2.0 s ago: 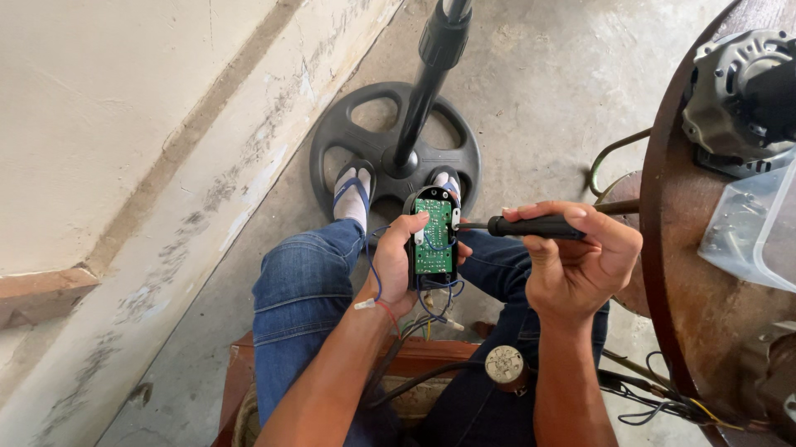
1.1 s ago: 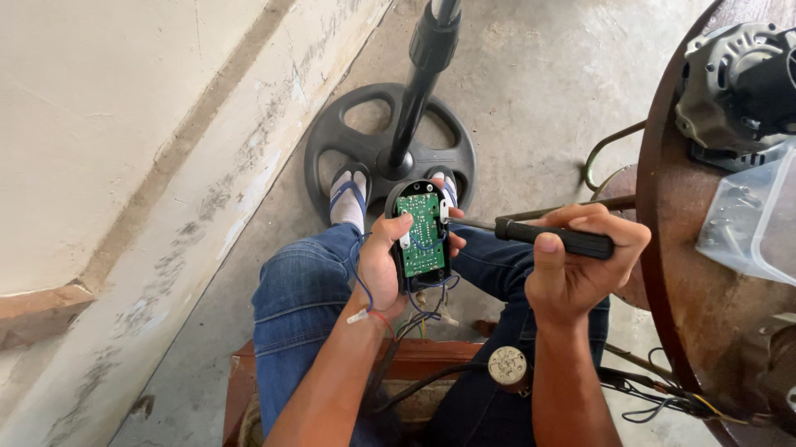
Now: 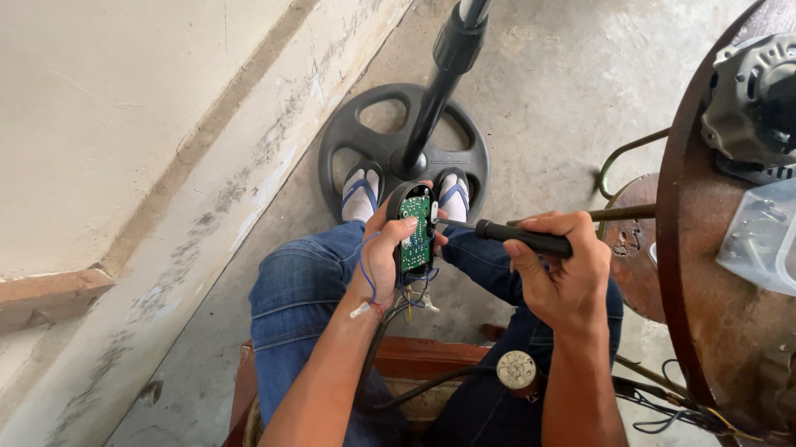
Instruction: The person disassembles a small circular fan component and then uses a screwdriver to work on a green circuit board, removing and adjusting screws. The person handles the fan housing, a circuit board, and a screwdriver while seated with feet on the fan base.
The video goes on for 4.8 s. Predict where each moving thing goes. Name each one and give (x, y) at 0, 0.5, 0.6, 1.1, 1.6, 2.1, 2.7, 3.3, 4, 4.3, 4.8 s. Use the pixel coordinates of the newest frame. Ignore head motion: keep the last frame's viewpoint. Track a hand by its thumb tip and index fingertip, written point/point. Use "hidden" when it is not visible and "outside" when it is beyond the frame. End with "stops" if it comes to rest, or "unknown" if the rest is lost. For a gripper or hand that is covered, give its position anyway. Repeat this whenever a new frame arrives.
black housing with green circuit board: (415, 232) (417, 234) (418, 235) (424, 238) (425, 234) (425, 233) (423, 232) (421, 231) (421, 232) (426, 234) (443, 242)
black-handled screwdriver: (507, 233) (513, 234) (512, 235) (497, 244) (495, 247) (500, 242) (505, 231) (505, 227) (504, 231) (509, 236) (517, 229)
left hand: (409, 223)/(430, 187) (408, 223)/(434, 190) (409, 223)/(435, 190) (434, 221)/(430, 217) (442, 208)/(433, 213) (439, 215)/(434, 206) (438, 213)/(429, 203) (435, 208)/(425, 204) (433, 210)/(427, 206) (439, 211)/(433, 207) (455, 221)/(444, 200)
right hand: (506, 238)/(534, 231) (517, 235)/(552, 223) (514, 238)/(551, 225) (490, 247)/(524, 234) (488, 250)/(524, 237) (495, 244)/(533, 231) (499, 229)/(533, 219) (497, 231)/(528, 212) (494, 233)/(534, 213) (498, 242)/(561, 226) (517, 239)/(559, 197)

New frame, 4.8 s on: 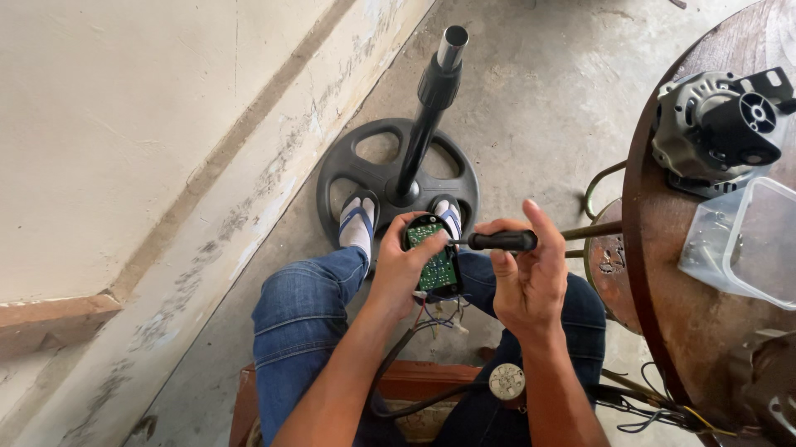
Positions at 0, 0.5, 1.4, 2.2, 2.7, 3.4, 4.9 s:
right hand: (495, 251)/(529, 212) (488, 249)/(537, 225) (489, 251)/(527, 216) (483, 254)/(522, 225) (478, 255)/(525, 216) (496, 242)/(536, 210) (488, 246)/(533, 214)

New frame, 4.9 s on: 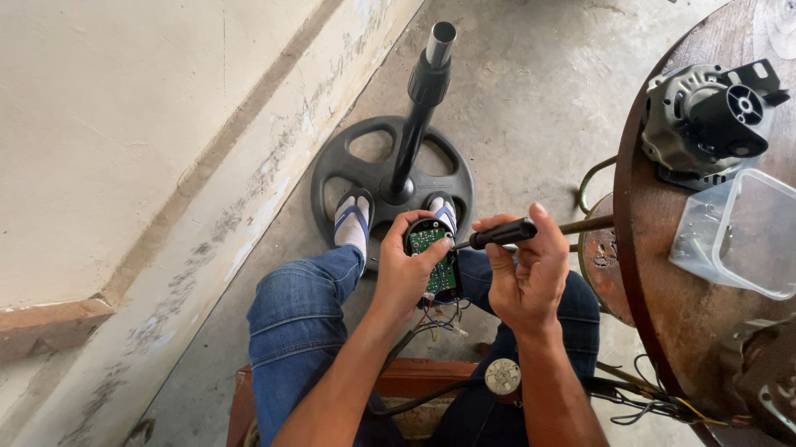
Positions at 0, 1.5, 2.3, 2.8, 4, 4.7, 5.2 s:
right hand: (483, 243)/(526, 210) (483, 243)/(522, 214) (489, 238)/(525, 208) (486, 241)/(521, 207) (496, 228)/(529, 210) (487, 239)/(529, 219) (511, 239)/(549, 223)

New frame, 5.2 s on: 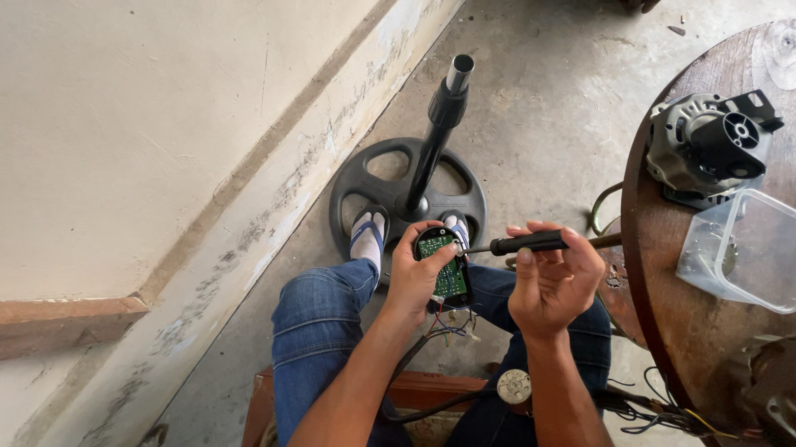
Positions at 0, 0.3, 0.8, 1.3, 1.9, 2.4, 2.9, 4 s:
black-handled screwdriver: (519, 243) (545, 247) (487, 261) stops
right hand: (525, 248)/(563, 234) (527, 238)/(550, 211) (456, 255)/(460, 244) stops

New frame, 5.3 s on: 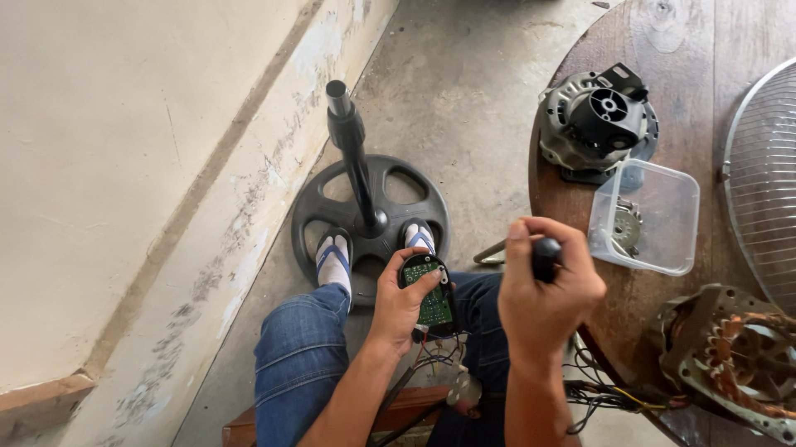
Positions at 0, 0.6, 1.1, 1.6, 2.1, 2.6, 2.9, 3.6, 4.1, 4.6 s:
black housing with green circuit board: (429, 296) (441, 299) (455, 300) (454, 298) (431, 289) (419, 286) (417, 287) (427, 288) (438, 292) (440, 293)
black-handled screwdriver: (545, 258) (690, 277) (693, 274) (703, 298) (502, 252) (465, 263) (459, 266) (584, 270) (688, 276) (685, 268)
small white plastic clip: (443, 274) (455, 280) (469, 283) (467, 279) (441, 267) (428, 262) (430, 262) (536, 240) (654, 230) hidden
left hand: (439, 273)/(430, 254) (453, 277)/(442, 256) (466, 283)/(457, 258) (464, 277)/(454, 255) (432, 266)/(427, 244) (418, 264)/(414, 245) (416, 263)/(410, 246) (429, 265)/(422, 244) (441, 270)/(436, 248) (443, 270)/(440, 249)
right hand: (523, 220)/(527, 222) (668, 230)/(668, 238) (674, 236)/(672, 241) (677, 248)/(667, 245) (474, 236)/(464, 240) (429, 270)/(440, 254) (429, 269)/(436, 259) (551, 233)/(547, 237) (667, 222)/(659, 225) (662, 228)/(657, 227)

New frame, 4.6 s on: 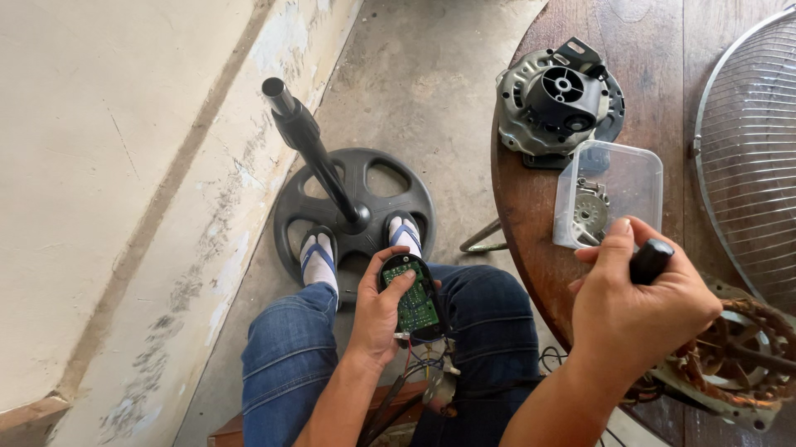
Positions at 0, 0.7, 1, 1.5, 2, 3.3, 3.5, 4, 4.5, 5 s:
black housing with green circuit board: (412, 297) (384, 299) (365, 300) (378, 300) (380, 299) (370, 298) (375, 300) stops
black-handled screwdriver: (647, 263) (472, 280) (430, 302) (408, 298) (394, 300) (366, 300) (366, 298) (367, 294) (371, 290) (367, 299)
left hand: (413, 273)/(410, 251) (379, 278)/(377, 240) (359, 280)/(360, 246) (370, 276)/(373, 251) (370, 275)/(371, 252) (352, 269)/(360, 254) (357, 270)/(366, 255) stops
right hand: (621, 222)/(617, 221) (446, 255)/(434, 262) (444, 265)/(420, 274) (432, 286)/(423, 278) (414, 292)/(416, 279) (361, 305)/(397, 284) (365, 303)/(385, 282) (358, 304)/(385, 268) (366, 300)/(381, 265) (358, 309)/(356, 287)

